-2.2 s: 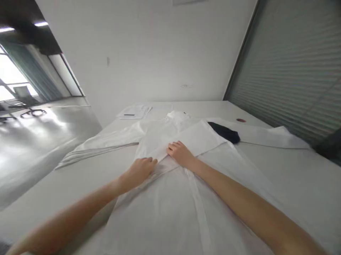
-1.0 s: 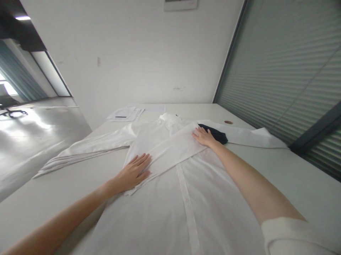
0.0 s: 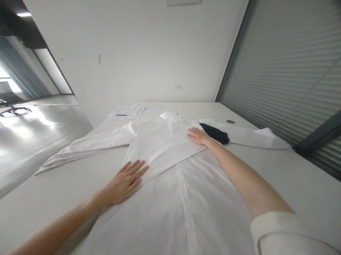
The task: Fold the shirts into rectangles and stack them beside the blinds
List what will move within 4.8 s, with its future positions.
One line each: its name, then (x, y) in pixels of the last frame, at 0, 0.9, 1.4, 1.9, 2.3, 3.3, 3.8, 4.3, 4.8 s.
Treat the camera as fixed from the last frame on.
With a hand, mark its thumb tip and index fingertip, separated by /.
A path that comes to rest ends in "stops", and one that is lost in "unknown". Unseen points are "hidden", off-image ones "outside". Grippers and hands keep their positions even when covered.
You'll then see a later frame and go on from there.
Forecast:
left hand: (140, 180)/(149, 167) (139, 182)/(147, 169) (159, 177)/(166, 165) (160, 177)/(166, 165) (159, 177)/(166, 165) (159, 177)/(165, 166) (154, 184)/(162, 169) unknown
right hand: (188, 135)/(189, 130) (198, 133)/(204, 127) (189, 148)/(191, 139) (185, 149)/(184, 149) (183, 154)/(183, 156) (196, 140)/(196, 135) (191, 131)/(195, 127) (184, 130)/(188, 125) (162, 160)/(163, 143)

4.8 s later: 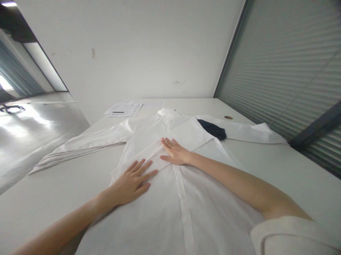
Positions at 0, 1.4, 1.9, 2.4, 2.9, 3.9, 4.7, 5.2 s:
left hand: (149, 184)/(158, 171) (133, 172)/(137, 174) (131, 173)/(137, 174) (139, 171)/(135, 175) (139, 166)/(139, 169) (138, 174)/(147, 163) (83, 138)/(88, 141) unknown
right hand: (160, 156)/(160, 140) (166, 146)/(166, 147) (166, 145)/(166, 147) (170, 147)/(170, 148) (174, 139)/(171, 140) (190, 130)/(195, 125) (199, 147)/(194, 145) (200, 149)/(195, 145)

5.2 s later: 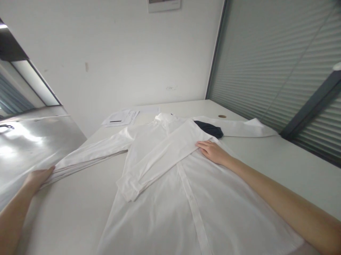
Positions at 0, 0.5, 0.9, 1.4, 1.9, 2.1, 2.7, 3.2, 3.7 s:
right hand: (200, 149)/(195, 146) (200, 149)/(195, 145) (197, 145)/(193, 145) (173, 140)/(175, 139) (149, 158)/(150, 150) (149, 152)/(155, 148) (193, 139)/(196, 136) (197, 140)/(192, 135) (230, 148)/(227, 147)

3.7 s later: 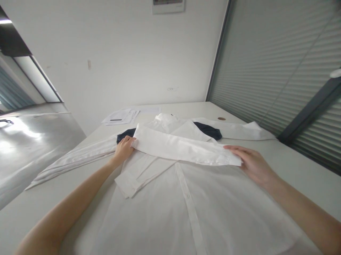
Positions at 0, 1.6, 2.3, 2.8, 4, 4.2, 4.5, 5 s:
left hand: (131, 146)/(136, 140) (144, 129)/(141, 127) (142, 126)/(139, 126) (143, 127)/(139, 126) (147, 140)/(147, 136) (158, 151)/(159, 141) (157, 154)/(157, 142) (161, 148)/(163, 141)
right hand: (228, 149)/(225, 149) (228, 169)/(227, 173) (228, 173)/(231, 174) (225, 175)/(229, 173) (227, 180)/(231, 176) (227, 181)/(231, 176) (228, 178)/(234, 174) (217, 155)/(220, 157)

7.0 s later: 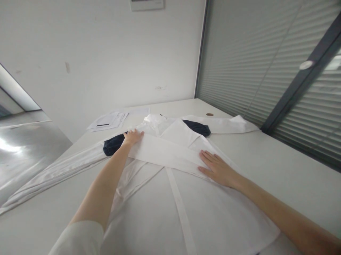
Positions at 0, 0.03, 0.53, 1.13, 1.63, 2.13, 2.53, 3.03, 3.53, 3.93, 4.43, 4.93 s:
left hand: (143, 133)/(136, 131) (143, 132)/(136, 131) (147, 121)/(146, 122) (150, 118)/(148, 118) (153, 123)/(152, 118) (156, 127)/(160, 127) (147, 124)/(146, 122) (147, 127)/(146, 122) (145, 128)/(145, 123) (152, 130)/(150, 124) (151, 130)/(148, 125) (153, 132)/(150, 127)

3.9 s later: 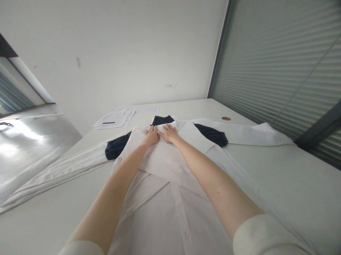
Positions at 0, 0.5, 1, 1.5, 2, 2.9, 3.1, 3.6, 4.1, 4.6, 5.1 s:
left hand: (158, 133)/(157, 126) (158, 133)/(155, 127) (159, 135)/(157, 130) (162, 136)/(160, 129) (162, 136)/(164, 132) (161, 135)/(156, 128) (162, 137)/(162, 131) (159, 136)/(158, 130) (159, 134)/(159, 131) (159, 135)/(155, 129) (162, 136)/(160, 130)
right hand: (159, 131)/(163, 125) (164, 132)/(172, 126) (164, 135)/(171, 129) (162, 134)/(167, 130) (164, 134)/(169, 128) (167, 135)/(175, 129) (167, 135)/(170, 131) (169, 134)/(174, 132) (168, 134)/(171, 132) (168, 135)/(169, 133) (164, 134)/(165, 129)

